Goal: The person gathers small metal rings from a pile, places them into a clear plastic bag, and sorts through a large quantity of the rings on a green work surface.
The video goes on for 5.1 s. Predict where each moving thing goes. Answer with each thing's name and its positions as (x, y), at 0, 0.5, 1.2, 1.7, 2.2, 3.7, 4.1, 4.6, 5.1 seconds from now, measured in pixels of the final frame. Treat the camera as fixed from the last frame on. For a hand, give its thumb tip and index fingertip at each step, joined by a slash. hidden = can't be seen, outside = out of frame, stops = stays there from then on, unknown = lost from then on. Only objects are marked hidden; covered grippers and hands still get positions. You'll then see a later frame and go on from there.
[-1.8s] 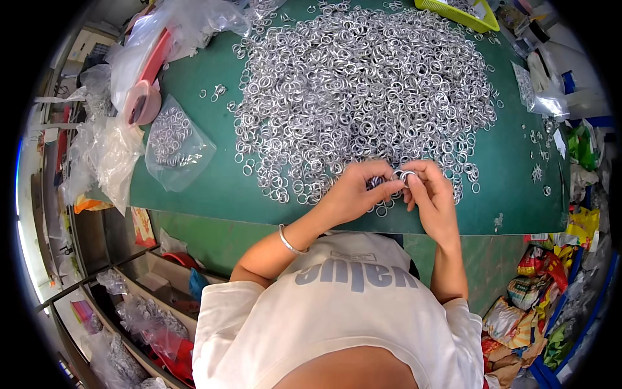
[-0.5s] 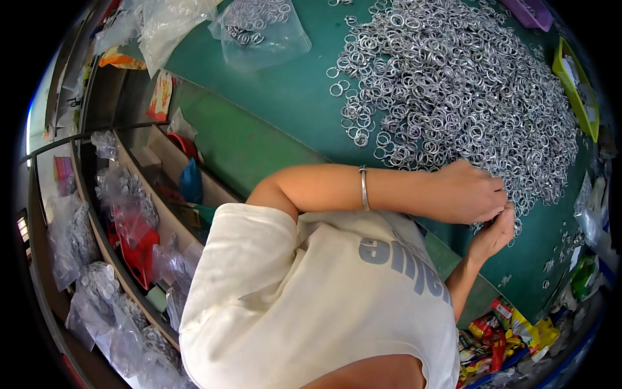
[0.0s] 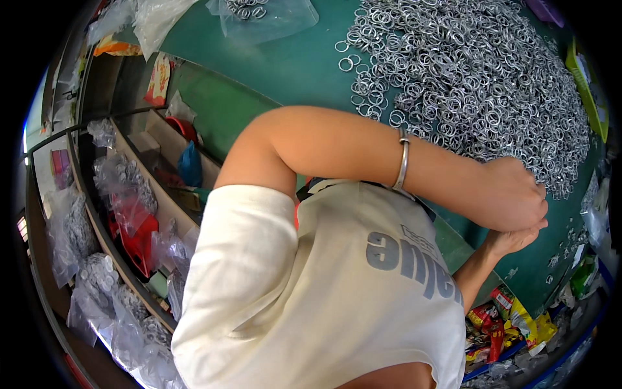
handful of metal rings: hidden hidden hidden (463, 198) (469, 202) (459, 116) (457, 115) (466, 132) (481, 133)
left hand: (523, 222)/(521, 206) (510, 220)/(514, 210) (487, 187)/(478, 192) (497, 187)/(471, 207) (490, 203)/(477, 211) (477, 123)/(474, 122) (470, 123)/(475, 112) (477, 138)/(487, 128) (506, 114)/(513, 92)
right hand: (537, 225)/(524, 199) (539, 224)/(524, 199) (496, 183)/(485, 203) (477, 196)/(494, 195) (494, 200)/(489, 198) (517, 120)/(520, 126) (528, 159)/(532, 152) (522, 179)/(524, 167) (505, 146)/(531, 137)

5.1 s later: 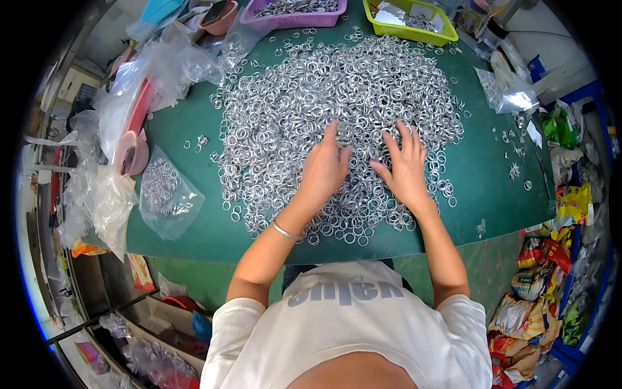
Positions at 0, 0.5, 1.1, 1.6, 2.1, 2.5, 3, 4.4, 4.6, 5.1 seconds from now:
handful of metal rings: (340, 183) (351, 172) (342, 189) (337, 195) (331, 208) (331, 217) (330, 223) (314, 205) (314, 208) (329, 219)
small cluster of linked rings: hidden hidden hidden hidden hidden hidden hidden (335, 189) (333, 193) (344, 203)
left hand: (348, 148)/(340, 126) (358, 172)/(356, 166) (358, 181)/(362, 172) (323, 161)/(354, 159) (327, 184)/(347, 184) (331, 194)/(343, 198) (335, 198)/(347, 196) (320, 190)/(326, 186) (321, 196)/(329, 187) (343, 227)/(337, 203)
right hand: (375, 164)/(385, 135) (399, 149)/(401, 139) (419, 137)/(414, 132) (409, 129)/(413, 125) (413, 164)/(417, 159) (401, 165)/(403, 161) (383, 158)/(385, 154) (336, 198)/(338, 198) (341, 192)/(346, 205) (347, 203)/(359, 218)

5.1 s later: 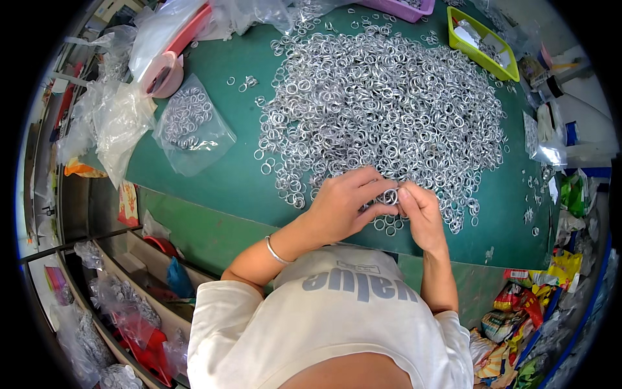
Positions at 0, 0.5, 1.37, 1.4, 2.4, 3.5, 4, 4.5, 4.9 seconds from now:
handful of metal rings: (379, 199) (379, 205) (379, 198) (379, 199) (358, 234) (344, 220) (359, 224) (371, 227) (372, 228)
small cluster of linked rings: (397, 189) (393, 201) (399, 198) (399, 197) (387, 214) (503, 187) (516, 220) stops
left hand: (390, 211)/(393, 186) (392, 209)/(398, 190) (390, 197)/(394, 197) (390, 195)/(394, 200) (385, 203)/(387, 229) (366, 199)/(378, 201) (380, 202)/(389, 204) (388, 205)/(398, 204) (388, 207)/(397, 205)
right hand: (399, 190)/(402, 208) (403, 196)/(402, 218) (398, 199)/(406, 202) (398, 199)/(406, 200) (389, 223)/(401, 224) (509, 192)/(497, 198) (518, 230)/(517, 235) (524, 234)/(533, 233) (540, 233)/(546, 233)

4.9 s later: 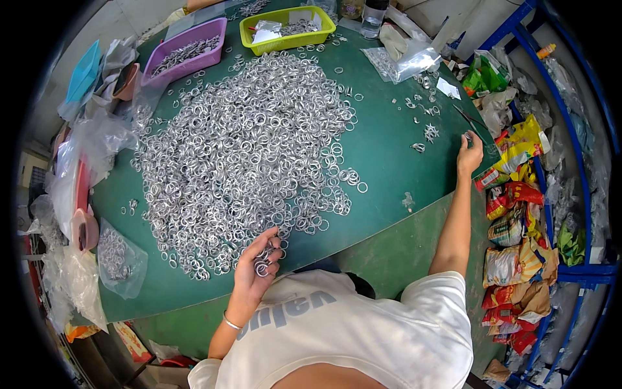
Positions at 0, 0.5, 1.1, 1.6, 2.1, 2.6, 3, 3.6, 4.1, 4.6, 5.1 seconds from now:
handful of metal rings: (263, 262) (268, 261) (273, 263) (265, 260) (256, 272) (183, 285) (112, 261) hidden hidden hidden hidden
small cluster of linked rings: (418, 148) (418, 145) (455, 137) stops
left hand: (262, 238)/(275, 228) (268, 237)/(281, 229) (274, 240)/(282, 227) (256, 236)/(271, 229) (247, 254)/(261, 245) (168, 277)/(170, 263) (105, 265)/(105, 260) (181, 256)/(161, 245) (233, 254)/(206, 229) (200, 241)/(185, 215) (201, 254)/(188, 228)
right hand: (463, 135)/(469, 131) (417, 148)/(422, 143) (379, 157)/(378, 152) (325, 188)/(324, 180) (260, 257)/(245, 249) (251, 244)/(242, 237) (251, 249)/(241, 237) (256, 219)/(252, 216) (266, 219)/(257, 201) (268, 186)/(257, 169) (299, 232)/(295, 222)

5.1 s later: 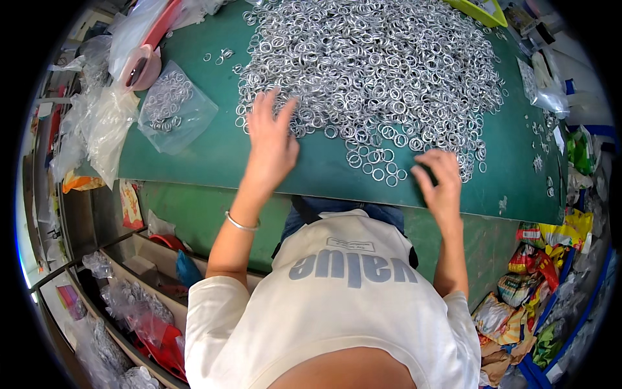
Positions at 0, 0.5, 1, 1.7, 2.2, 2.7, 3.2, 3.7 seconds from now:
small cluster of linked rings: (392, 180) (395, 180) (413, 174) (527, 136) hidden hidden hidden hidden
clear plastic bag with a few rings: (548, 95) (548, 95) (548, 95) (548, 95) (543, 93) (570, 92) (477, 44) (321, 11)
left hand: (293, 137)/(301, 100) (327, 160)/(332, 149) (368, 185)/(367, 166) (333, 157)/(337, 143) (317, 138)/(325, 127) (327, 128)/(337, 120) (441, 88)/(440, 71) (321, 49)/(331, 46)
right hand: (416, 170)/(421, 159) (395, 188)/(398, 175) (420, 177)/(410, 167) (534, 125)/(528, 120) (535, 99)/(535, 107) (566, 99)/(562, 101) (512, 81)/(499, 91) unknown

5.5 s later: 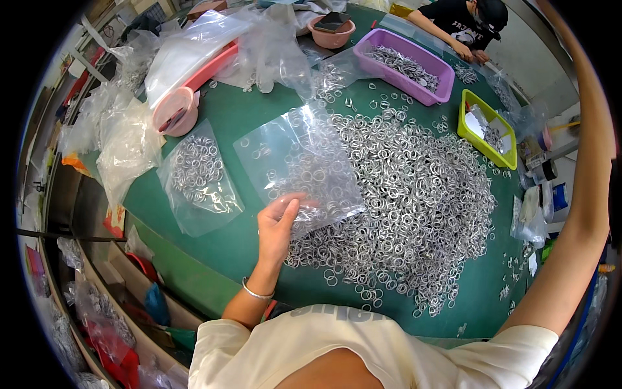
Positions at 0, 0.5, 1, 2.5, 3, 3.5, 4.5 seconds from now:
clear plastic bag with a few rings: (299, 170) (309, 173) (329, 183) stops
empty clear plastic bag: hidden hidden (579, 127) (383, 238) (379, 264) (422, 278) (528, 283)
left hand: (297, 201)/(305, 194) (300, 201)/(299, 187) (321, 218)/(282, 190) (347, 169)/(336, 135) (390, 287)/(389, 283) (440, 287)/(446, 289) (527, 300)/(531, 302)

